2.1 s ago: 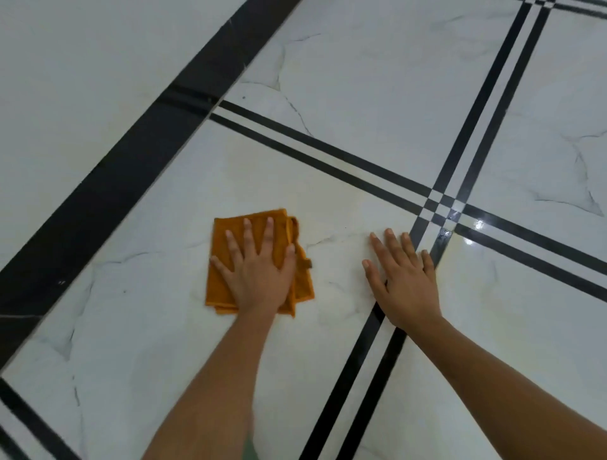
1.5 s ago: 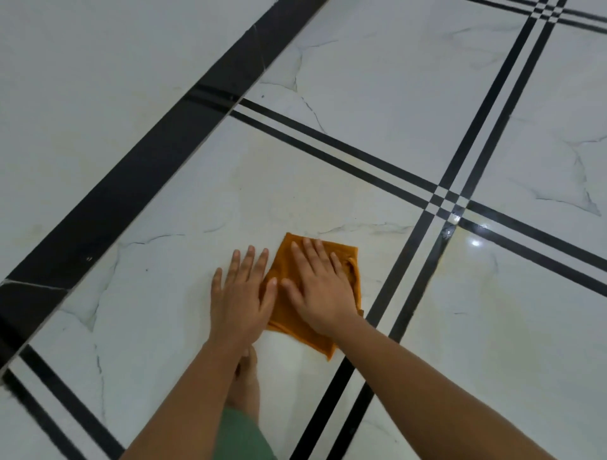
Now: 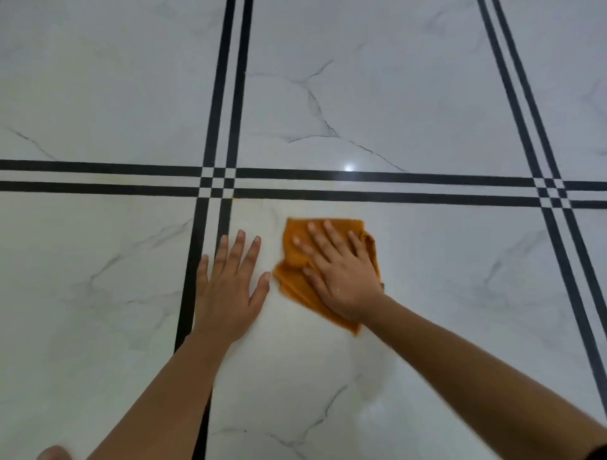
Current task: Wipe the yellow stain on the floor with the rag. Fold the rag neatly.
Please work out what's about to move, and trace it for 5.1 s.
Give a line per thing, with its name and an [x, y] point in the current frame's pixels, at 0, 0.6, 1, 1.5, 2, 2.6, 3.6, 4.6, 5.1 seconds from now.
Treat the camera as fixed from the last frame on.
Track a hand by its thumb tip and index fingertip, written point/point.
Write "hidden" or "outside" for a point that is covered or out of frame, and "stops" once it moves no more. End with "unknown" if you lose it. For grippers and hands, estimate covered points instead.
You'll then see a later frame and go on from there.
orange rag: [329, 270] [305, 273] [254, 329] hidden hidden hidden hidden hidden hidden
left hand: [265, 271]/[254, 239] [201, 352]/[182, 314] [160, 423]/[147, 371] unknown
right hand: [304, 265]/[297, 234] [277, 266]/[281, 233] [222, 330]/[220, 312] unknown

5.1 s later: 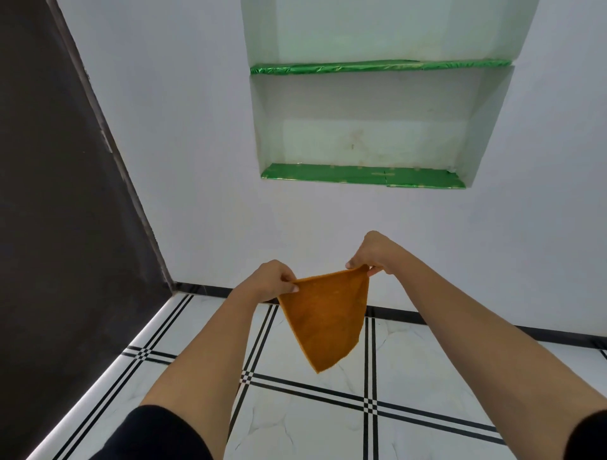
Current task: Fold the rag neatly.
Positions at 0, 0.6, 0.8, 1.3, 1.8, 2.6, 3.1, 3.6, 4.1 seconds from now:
orange rag: [325, 313] [330, 305] [327, 302] [303, 273] [317, 224] [329, 249] [323, 233] [322, 227] [318, 226]
left hand: [299, 285]/[298, 284] [317, 251]/[315, 237] [319, 247]/[316, 221] [313, 216]/[307, 221] [281, 147]/[289, 159] [309, 233]/[296, 198] [304, 210]/[297, 196] [298, 200]/[294, 199] [308, 183]/[302, 188]
right hand: [346, 266]/[357, 257] [335, 238]/[325, 229] [330, 236]/[321, 226] [329, 254]/[339, 259] [353, 157]/[353, 170] [340, 220]/[349, 198] [351, 203]/[355, 198] [352, 209]/[348, 191] [356, 193]/[357, 190]

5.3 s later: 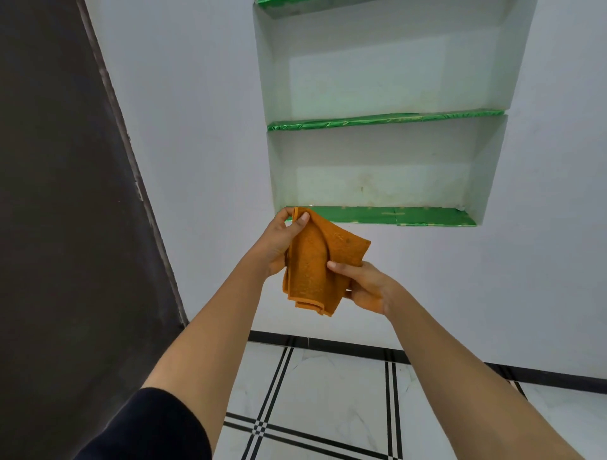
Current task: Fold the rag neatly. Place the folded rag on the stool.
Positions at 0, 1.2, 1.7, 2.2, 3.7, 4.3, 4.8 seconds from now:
orange rag: [321, 261] [327, 256] [328, 270] [309, 255] hidden hidden hidden
left hand: [310, 212]/[307, 213] [303, 245]/[299, 245] [326, 237]/[326, 237] [287, 234]/[291, 243] unknown
right hand: [326, 263]/[329, 258] [348, 251]/[343, 241] [328, 266]/[329, 258] [305, 244]/[313, 241] unknown

